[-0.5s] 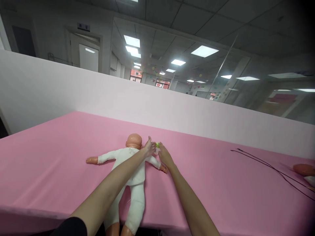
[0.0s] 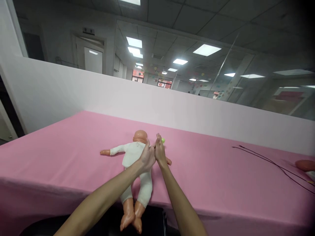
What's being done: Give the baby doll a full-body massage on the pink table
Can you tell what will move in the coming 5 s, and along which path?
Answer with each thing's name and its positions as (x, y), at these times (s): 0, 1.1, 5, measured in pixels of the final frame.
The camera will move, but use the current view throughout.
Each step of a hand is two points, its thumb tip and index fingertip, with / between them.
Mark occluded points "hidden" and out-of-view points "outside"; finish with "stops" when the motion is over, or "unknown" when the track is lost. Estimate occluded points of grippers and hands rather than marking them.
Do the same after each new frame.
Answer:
right hand: (154, 141)/(155, 134) (143, 144)/(142, 143) (142, 153)/(140, 156)

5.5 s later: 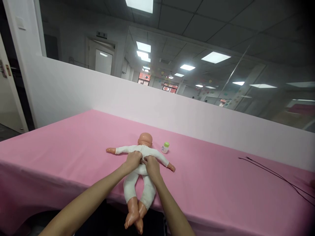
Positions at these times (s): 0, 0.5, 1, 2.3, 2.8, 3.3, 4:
left hand: (141, 158)/(142, 161) (139, 162)/(139, 166) (139, 167)/(139, 171) (140, 154)/(140, 158) (142, 160)/(141, 163) (138, 164)/(139, 167) (137, 172)/(137, 176)

